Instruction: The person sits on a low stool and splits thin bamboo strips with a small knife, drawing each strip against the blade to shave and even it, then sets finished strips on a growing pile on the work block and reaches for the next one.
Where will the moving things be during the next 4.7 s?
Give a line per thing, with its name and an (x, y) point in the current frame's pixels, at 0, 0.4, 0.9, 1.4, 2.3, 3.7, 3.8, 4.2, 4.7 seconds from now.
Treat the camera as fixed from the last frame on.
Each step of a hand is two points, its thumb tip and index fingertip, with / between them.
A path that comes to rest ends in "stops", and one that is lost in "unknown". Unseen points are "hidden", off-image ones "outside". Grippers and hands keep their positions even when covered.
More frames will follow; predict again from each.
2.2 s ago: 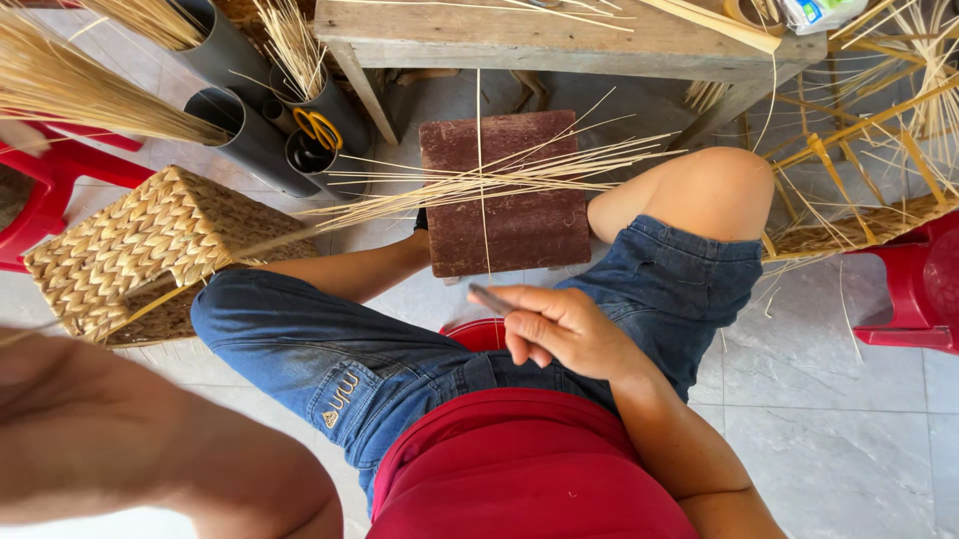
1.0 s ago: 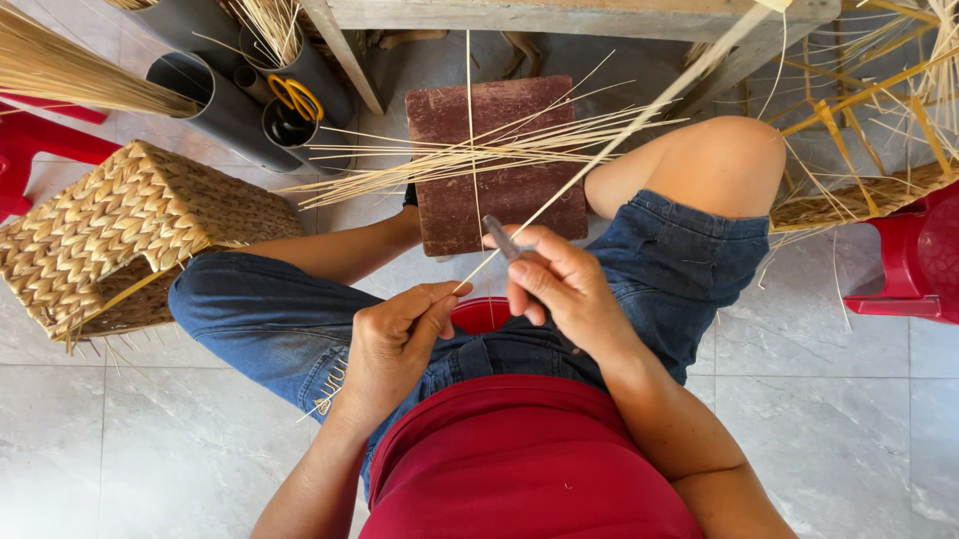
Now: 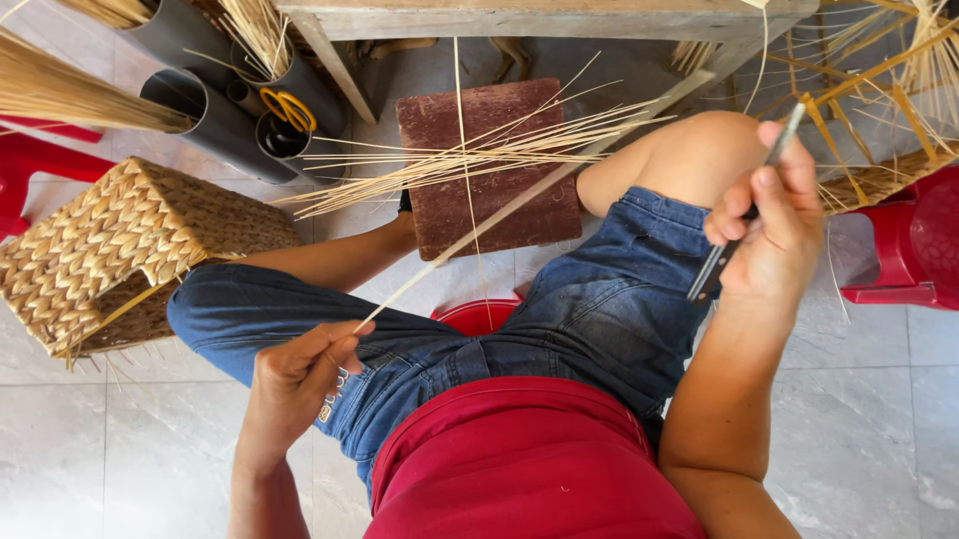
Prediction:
small black-handled knife: (748, 205) (508, 307) (567, 259) (698, 216) (494, 300) (625, 243) (641, 235) (714, 210) (515, 301)
thin bamboo strip: (465, 243) (512, 232) (518, 239) (489, 273) (513, 221) (479, 288) (472, 291) (426, 283) (432, 316)
left hand: (355, 340)/(367, 321) (431, 318)/(448, 298) (393, 337)/(414, 332) (351, 350)/(372, 349) (436, 293)/(451, 287) (384, 349)/(400, 359) (375, 352)/(391, 362) (352, 348)/(368, 355) (409, 338)/(422, 338)
right hand: (755, 170)/(757, 135) (501, 301)/(473, 251) (555, 240)/(533, 219) (707, 185)/(696, 154) (481, 297)/(452, 266) (620, 219)/(595, 191) (639, 213)/(618, 183) (713, 178)/(705, 128) (498, 285)/(470, 262)

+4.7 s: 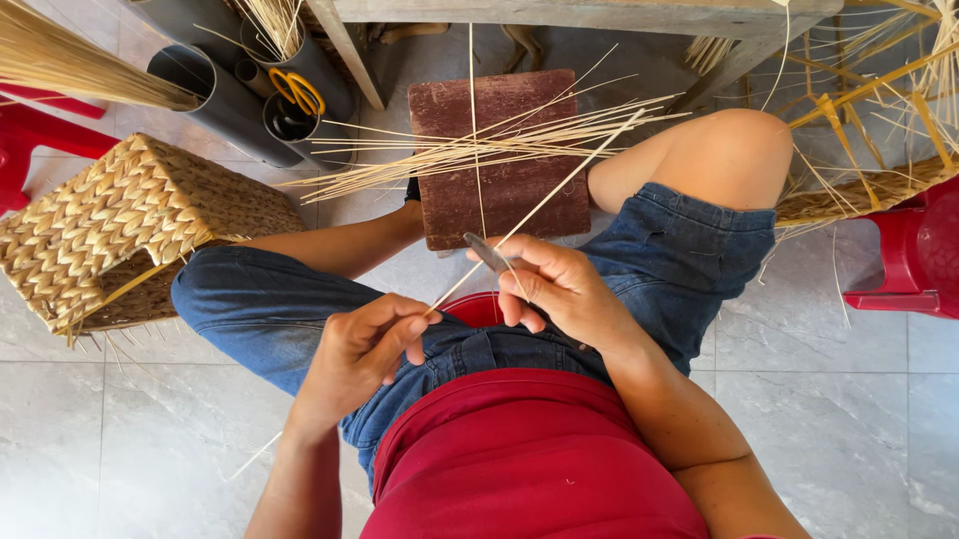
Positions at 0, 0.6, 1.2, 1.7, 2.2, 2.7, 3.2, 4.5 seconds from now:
small black-handled knife: (524, 289) (632, 224) (561, 238) (639, 34) outside (587, 45) (602, 30) (654, 14)
thin bamboo strip: (442, 301) (443, 305) (441, 253) outside hidden hidden hidden hidden
left hand: (418, 321)/(431, 322) (392, 333)/(409, 345) (432, 262)/(433, 247) (401, 187)/(401, 178) (417, 189)/(417, 179) (459, 109)/(458, 106) (478, 104)/(477, 104) (493, 95)/(493, 92)
right hand: (509, 272)/(482, 249) (638, 191)/(617, 163) (552, 204)/(527, 184) outside outside (577, 21)/(561, 8) (599, 4)/(580, 11) outside

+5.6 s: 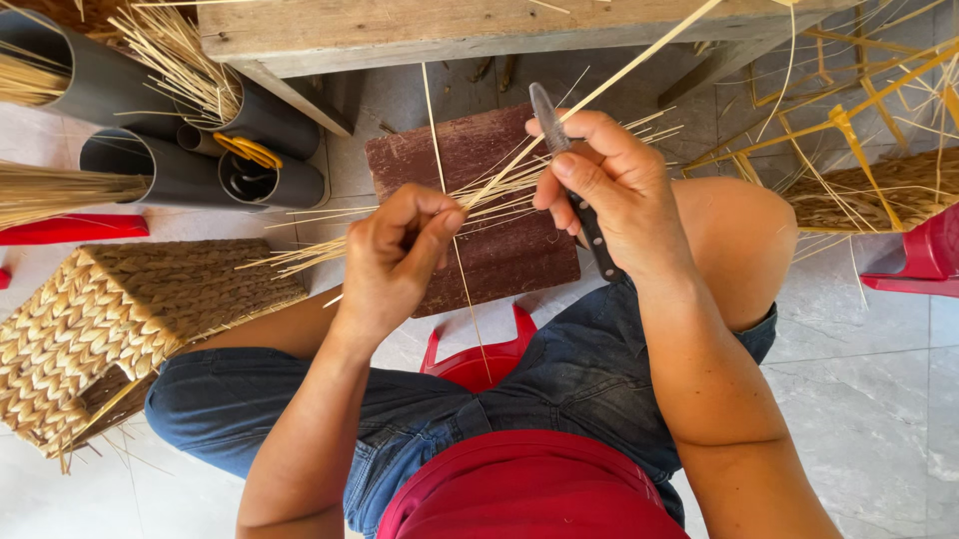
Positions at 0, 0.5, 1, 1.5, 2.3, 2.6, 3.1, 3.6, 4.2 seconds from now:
small black-handled knife: (572, 183) (701, 133) (561, 210) (632, 166) (625, 181) (633, 173) (634, 173) (803, 141) (522, 254)
thin bamboo strip: (524, 153) (472, 195) (468, 182) (466, 200) (449, 209) (458, 209) (451, 209) (348, 167) (421, 184)
left hand: (453, 214)/(454, 219) (357, 265)/(355, 269) (384, 250)/(383, 253) (377, 260)/(376, 264) (364, 275)/(363, 276) (374, 271)/(373, 270) (378, 267)/(377, 266) (327, 241)/(332, 234) (374, 198)/(362, 192)
right hand: (559, 158)/(536, 126) (716, 95)/(704, 64) (554, 184)/(541, 118) (628, 133)/(610, 95) (621, 148)/(627, 66) (631, 139)/(642, 68) (635, 137)/(635, 93) (843, 88)/(857, 53) (509, 242)/(480, 184)

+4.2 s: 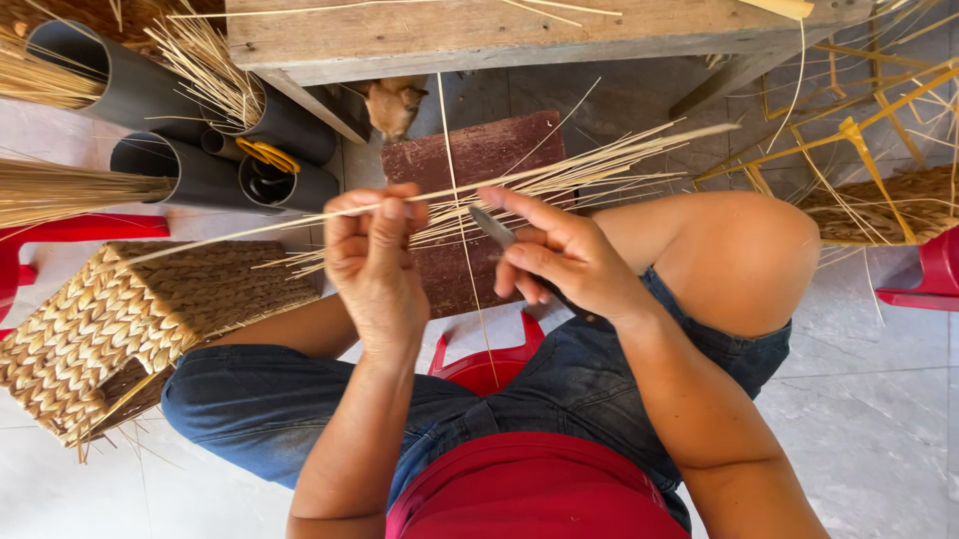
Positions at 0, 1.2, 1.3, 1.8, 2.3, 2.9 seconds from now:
small black-handled knife: (529, 262) (637, 195) (647, 191) (754, 172) (563, 239) (654, 165)
thin bamboo strip: (435, 195) (420, 227) (417, 229) (395, 222) (437, 210) (579, 82)
left hand: (390, 206)/(379, 201) (358, 253)/(370, 249) (352, 254)/(364, 250) (334, 253)/(344, 247) (367, 246)/(379, 242) (380, 241)/(397, 224)
right hand: (516, 250)/(490, 196) (640, 162)/(636, 114) (654, 159)/(651, 112) (766, 131)/(785, 81) (545, 225)/(529, 158) (657, 126)/(647, 91)

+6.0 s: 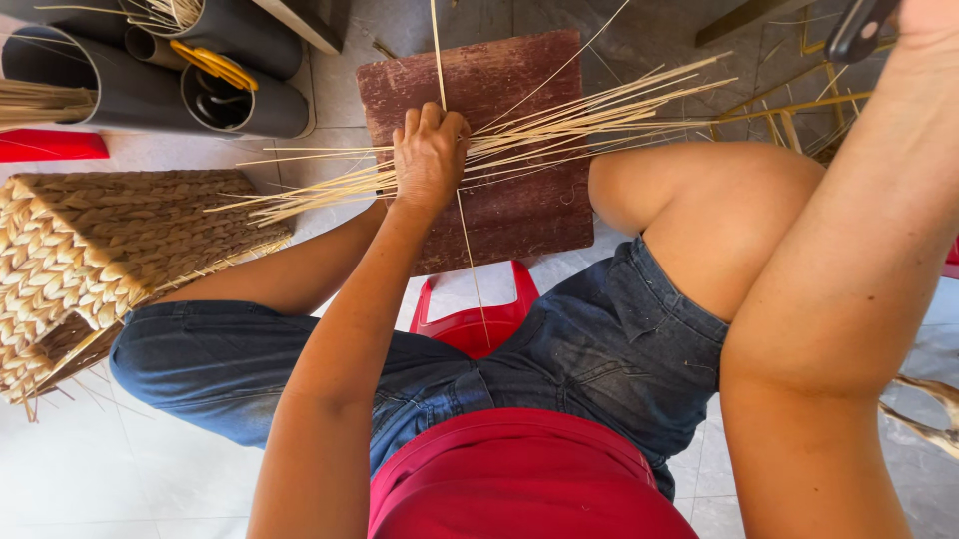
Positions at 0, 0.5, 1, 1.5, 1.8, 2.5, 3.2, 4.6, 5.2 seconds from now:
small black-handled knife: hidden hidden outside (537, 134) (563, 113) (594, 104) (699, 52) (642, 68) (580, 104)
thin bamboo strip: hidden hidden (505, 119) (483, 81) (498, 73) (521, 91) (516, 131) (520, 96) (529, 90)
left hand: (477, 124)/(474, 114) (485, 117)/(481, 117) (464, 134)/(461, 131) (453, 142)/(455, 127) (438, 165)/(436, 152) (443, 201)/(457, 187) (396, 251)/(409, 235) (429, 198)/(440, 186) (454, 211)/(462, 195)

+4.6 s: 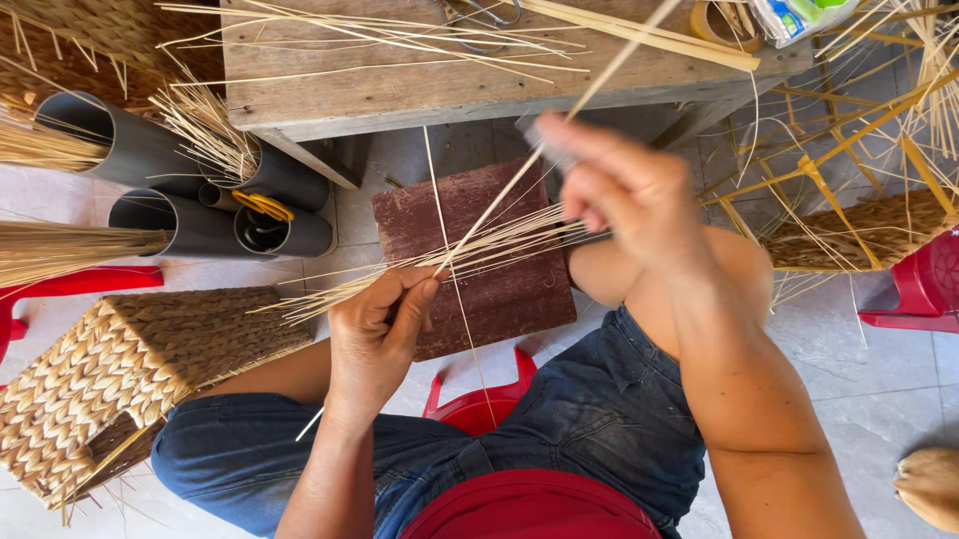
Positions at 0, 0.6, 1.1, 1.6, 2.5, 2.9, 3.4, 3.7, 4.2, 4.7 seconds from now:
small black-handled knife: (577, 180) (539, 207) (688, 138) (537, 243) (712, 139) (524, 288) (541, 234) (543, 234) (531, 247) (600, 207)
thin bamboo strip: (494, 205) (501, 201) (501, 237) (492, 224) (407, 223) (285, 238) (489, 209) (497, 215) (496, 218) (509, 234)
left hand: (432, 283)/(440, 274) (452, 293)/(458, 281) (425, 318)/(429, 307) (451, 293)/(469, 288) (380, 307)/(400, 304) (287, 252)/(286, 239) (488, 299)/(493, 270) (447, 278)/(453, 257) (446, 298)/(451, 287) (424, 340)/(427, 331)
right hand: (575, 177)/(559, 127) (528, 211)/(503, 176) (688, 102)/(675, 69) (526, 237)/(492, 183) (716, 94)/(725, 41) (521, 286)/(476, 259) (527, 219)/(496, 193) (526, 221)/(499, 193) (516, 233)/(487, 213) (595, 181)/(567, 153)

